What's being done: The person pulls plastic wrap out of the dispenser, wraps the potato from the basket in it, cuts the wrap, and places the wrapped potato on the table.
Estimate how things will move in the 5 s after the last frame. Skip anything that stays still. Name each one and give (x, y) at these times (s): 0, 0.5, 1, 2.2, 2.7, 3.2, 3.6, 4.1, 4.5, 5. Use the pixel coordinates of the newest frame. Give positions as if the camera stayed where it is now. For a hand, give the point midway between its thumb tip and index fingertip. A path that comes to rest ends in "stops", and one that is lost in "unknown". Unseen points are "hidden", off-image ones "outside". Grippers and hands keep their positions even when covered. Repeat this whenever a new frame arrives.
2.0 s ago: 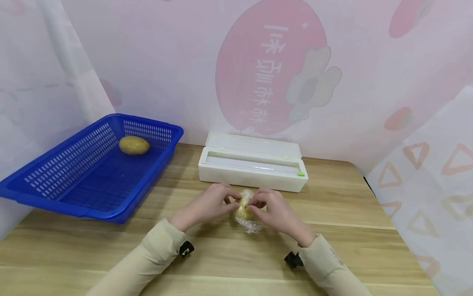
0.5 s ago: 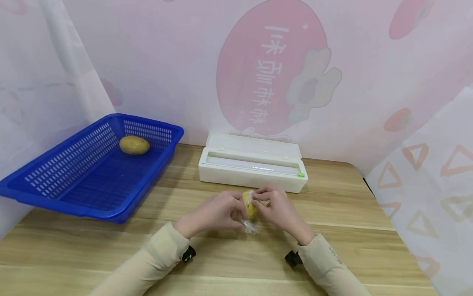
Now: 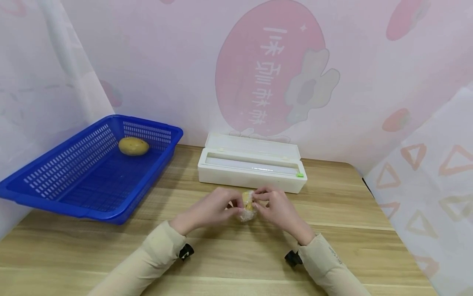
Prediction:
left hand: (234, 210) (234, 206) (234, 207) (233, 206) (233, 211) (236, 208) (240, 206) (239, 205) (237, 202) (234, 199)
right hand: (244, 200) (239, 205) (239, 203) (234, 206) (234, 209) (237, 208) (240, 209) (240, 211) (237, 210) (235, 207)

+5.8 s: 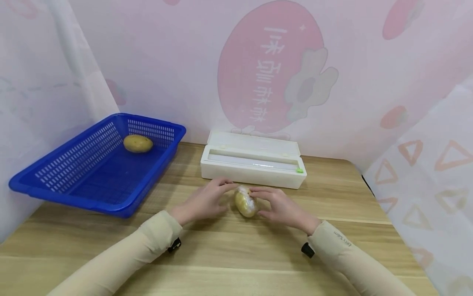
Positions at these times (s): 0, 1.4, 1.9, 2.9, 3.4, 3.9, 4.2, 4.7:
potato wrapped in plastic film: (245, 202) (248, 197) (246, 192) (250, 205) (249, 202) stops
left hand: (226, 195) (237, 195) (237, 190) (239, 199) stops
right hand: (245, 203) (244, 197) (240, 192) (246, 193) (241, 202) (239, 203) stops

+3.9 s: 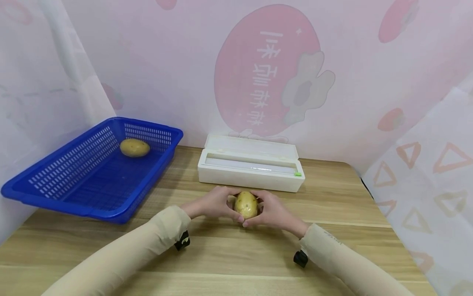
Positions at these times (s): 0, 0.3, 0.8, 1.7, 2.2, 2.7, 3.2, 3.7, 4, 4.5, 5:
potato wrapped in plastic film: (246, 206) (245, 205) (246, 205) (251, 206) (292, 205) (323, 196) (319, 189) (314, 188) (313, 188) (308, 192) (308, 192)
left hand: (238, 206) (237, 206) (236, 206) (239, 205) (230, 201) (225, 200) (220, 203) (218, 205) (214, 205) (214, 200) (209, 167)
right hand: (236, 207) (234, 207) (234, 207) (244, 206) (281, 206) (313, 196) (310, 188) (305, 187) (304, 187) (303, 177) (279, 169)

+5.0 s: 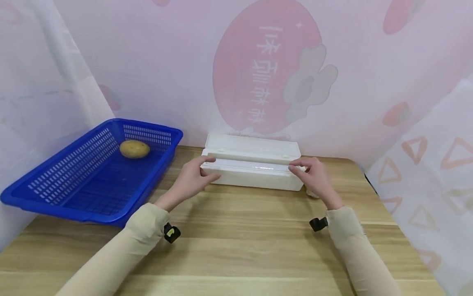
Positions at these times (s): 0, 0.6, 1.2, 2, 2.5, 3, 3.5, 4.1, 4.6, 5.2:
left hand: (211, 167) (207, 161) (207, 164) (208, 163) (209, 160) (208, 162) (207, 161) (207, 156) (207, 147) unknown
right hand: (281, 167) (288, 167) (283, 171) (284, 171) (284, 168) (284, 169) (284, 168) (284, 165) (288, 157) unknown

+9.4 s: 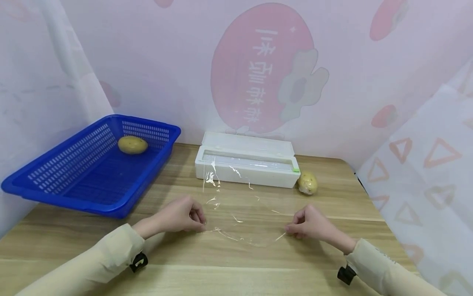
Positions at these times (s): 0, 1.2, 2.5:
left hand: (196, 225) (203, 195) unknown
right hand: (280, 229) (280, 243) unknown

